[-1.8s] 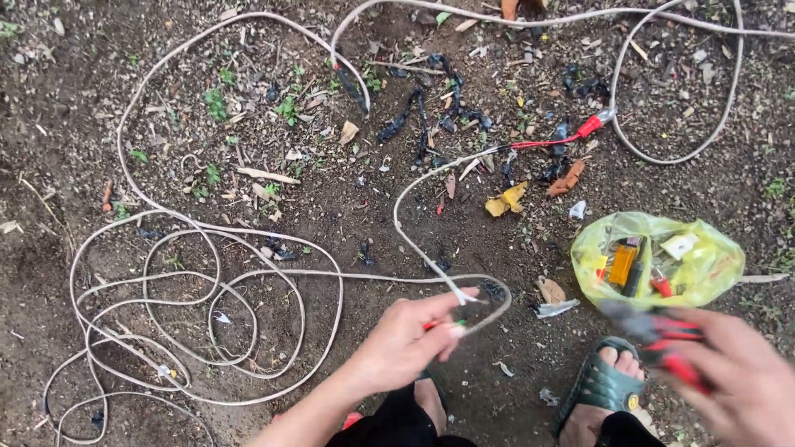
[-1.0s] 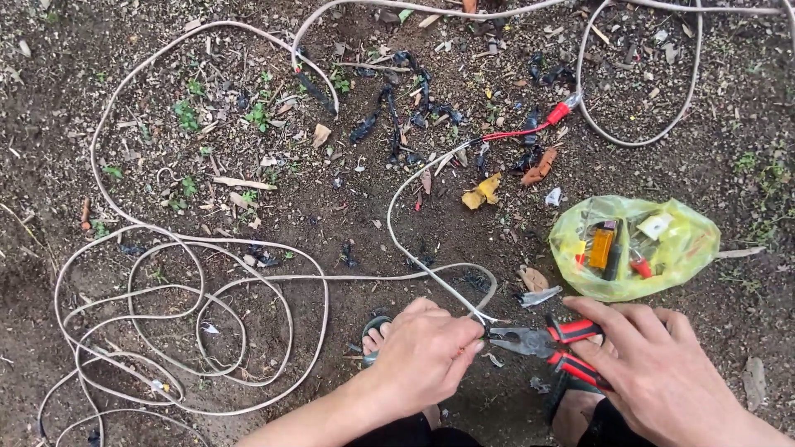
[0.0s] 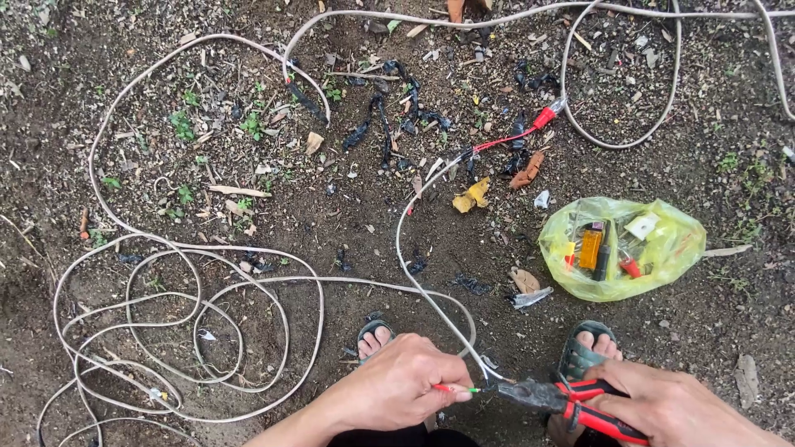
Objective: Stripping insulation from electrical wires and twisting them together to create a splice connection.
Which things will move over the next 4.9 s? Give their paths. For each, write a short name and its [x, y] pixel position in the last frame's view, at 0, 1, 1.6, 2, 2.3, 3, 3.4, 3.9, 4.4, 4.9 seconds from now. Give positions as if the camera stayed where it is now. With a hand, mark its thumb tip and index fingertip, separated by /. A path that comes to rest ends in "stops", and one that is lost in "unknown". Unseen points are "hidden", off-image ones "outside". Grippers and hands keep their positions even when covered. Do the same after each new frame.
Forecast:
red and black pliers: [565, 400] [549, 351] [544, 357] [575, 395] [580, 413] [599, 356] [611, 350] [640, 348] [749, 331] [726, 259]
short grey cable with red connector: [410, 205] [401, 192] [399, 190] [408, 198] [413, 202] [412, 220] [410, 228] [414, 230] [511, 253] [458, 142]
left hand: [469, 392]/[453, 398] [473, 350]/[484, 338] [474, 353]/[464, 355] [485, 390]/[509, 375] [482, 404]/[513, 390] [455, 340]/[474, 302] [376, 305]/[390, 281] [306, 244]/[271, 211] [511, 258]/[524, 239] [468, 156]/[482, 160]
right hand: [598, 432]/[567, 399] [610, 390]/[576, 353] [590, 390]/[577, 361] [600, 437]/[586, 398] outside/[586, 423] [619, 398]/[589, 360] [622, 400]/[594, 355] [639, 398]/[602, 365] [705, 377]/[684, 336] [704, 303]/[714, 272]

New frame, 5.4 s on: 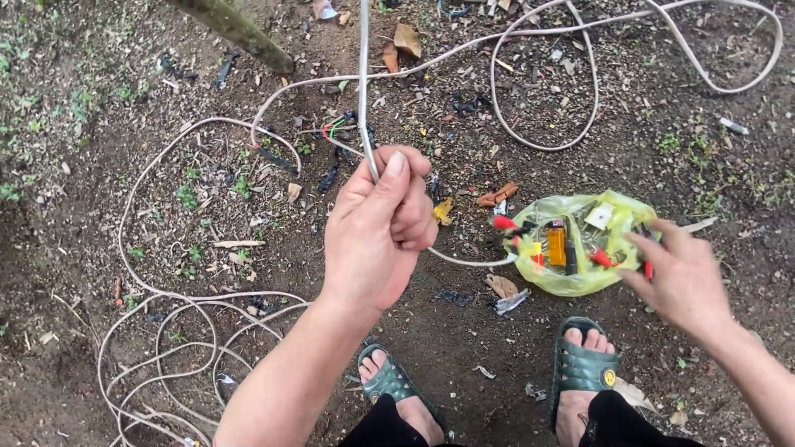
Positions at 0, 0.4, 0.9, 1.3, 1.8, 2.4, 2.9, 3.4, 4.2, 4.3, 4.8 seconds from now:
short grey cable with red connector: [370, 159] [450, 181] [417, 207] [423, 229] [449, 239] [455, 241] stops
left hand: [400, 159]/[425, 171] [426, 148]/[429, 114] [442, 247]/[455, 244] [455, 276]/[464, 269] [492, 296]/[488, 300] [501, 294]/[493, 300] [502, 297]/[502, 297] [502, 301]/[502, 302] [506, 294]/[498, 308] [508, 295]/[498, 309] [504, 287]/[502, 298]
right hand: [618, 274]/[626, 234] [507, 302]/[490, 299] [473, 309]/[455, 301] [501, 297]/[484, 279] [502, 317]/[496, 311] [508, 321]/[506, 310] [522, 322]/[526, 344] [517, 327]/[506, 337] [515, 306]/[512, 304] [517, 307]/[517, 311] [511, 313]/[506, 306]

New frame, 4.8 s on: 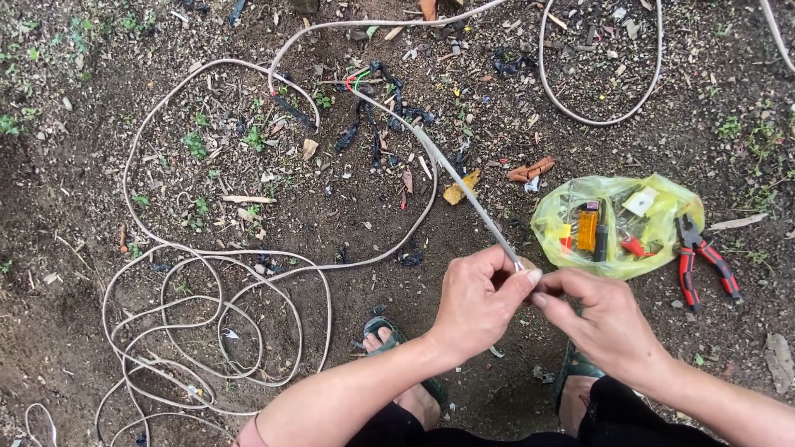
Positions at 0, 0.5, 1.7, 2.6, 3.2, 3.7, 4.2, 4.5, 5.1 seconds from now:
short grey cable with red connector: [487, 220] [497, 219] [528, 221] [490, 216] [491, 215] [488, 215] [489, 221] [467, 213] [446, 215]
left hand: [537, 272]/[532, 283] [521, 267]/[488, 266] [530, 300]/[538, 298] [524, 298]/[520, 313] [525, 302]/[515, 316] [518, 293]/[518, 308] [525, 299]/[533, 312] [519, 294]/[524, 295] [522, 292]/[525, 292]
right hand: [536, 299]/[531, 291] [543, 295]/[563, 315] [555, 310]/[542, 319] [548, 308]/[545, 304] [548, 309]/[556, 317] [553, 312]/[550, 305] [541, 307]/[539, 317] [553, 319]/[541, 300] [544, 305]/[554, 295]

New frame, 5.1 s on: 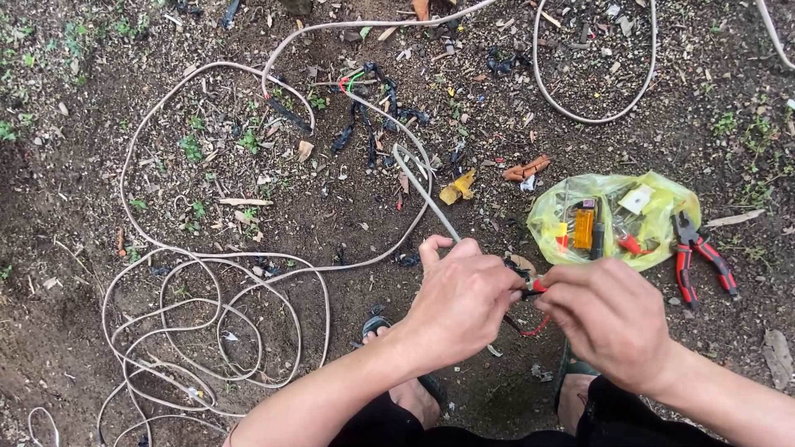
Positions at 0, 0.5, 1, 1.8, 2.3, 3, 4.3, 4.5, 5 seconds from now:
short grey cable with red connector: [441, 217] [426, 224] [432, 222] [438, 223] [448, 222] [460, 225] [498, 215] [509, 218] [496, 214]
left hand: [517, 293]/[521, 293] [522, 295]/[524, 303] [532, 305]/[526, 306] [523, 304]/[518, 303] [530, 303]/[517, 309] [496, 317]/[504, 328] [534, 320]/[526, 324] [530, 350]/[523, 356] [534, 317]/[507, 325]
right hand: [539, 306]/[549, 296] [546, 318]/[530, 302] [555, 299]/[553, 297] [568, 263]/[544, 279] [547, 302]/[535, 293] [550, 294]/[550, 312] [551, 297]/[550, 300] [541, 332]/[540, 330] [549, 319]/[557, 327]

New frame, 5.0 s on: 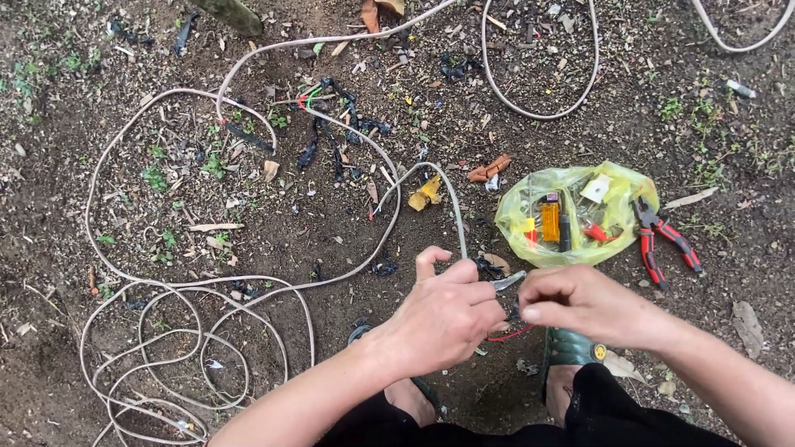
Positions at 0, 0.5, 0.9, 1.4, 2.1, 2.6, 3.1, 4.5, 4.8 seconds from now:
short grey cable with red connector: [458, 217] [450, 217] [453, 219] [457, 227] [482, 225] [465, 237] [481, 228] [540, 224] [543, 241]
left hand: [503, 315]/[477, 326] [499, 310]/[477, 318] [479, 313]/[472, 326] [491, 325]/[485, 329] [498, 307]/[491, 316] [503, 323]/[508, 308] [527, 316]/[492, 326] [513, 312]/[517, 305] [524, 294]/[520, 309]
right hand: [520, 315]/[528, 322] [517, 293]/[516, 301] [507, 308]/[510, 308] [508, 308]/[514, 315] [515, 318]/[507, 283] [515, 321]/[518, 309] [521, 299]/[522, 301] [559, 304]/[555, 304] [544, 330]/[539, 325]

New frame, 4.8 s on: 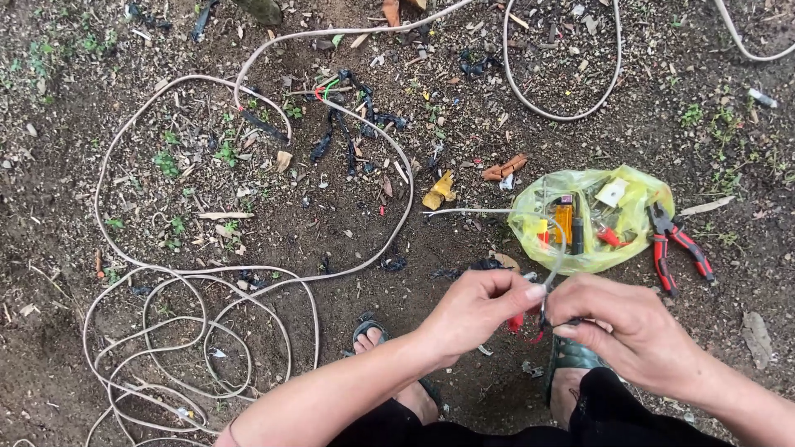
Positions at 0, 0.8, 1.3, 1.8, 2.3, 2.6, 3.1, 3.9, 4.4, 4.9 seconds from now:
short grey cable with red connector: [563, 242] [547, 231] [580, 209] [360, 210] [326, 227] [320, 217] [322, 218] [325, 216] [330, 206] [308, 240]
left hand: [541, 295]/[535, 310] [557, 303]/[540, 305] [534, 314]/[539, 294] [386, 239]/[386, 244] [362, 254]/[356, 257] [356, 253]/[355, 254] [342, 254]/[343, 260] [338, 248]/[340, 252] [341, 267]/[344, 239] [370, 286]/[374, 292]
right hand: [561, 332]/[555, 327] [568, 293]/[562, 298] [535, 281]/[526, 283] [455, 251]/[433, 216] [386, 269]/[378, 264] [383, 254]/[391, 249] [393, 230]/[396, 227] [396, 239]/[391, 239] [391, 263]/[395, 275] [395, 284]/[401, 289]

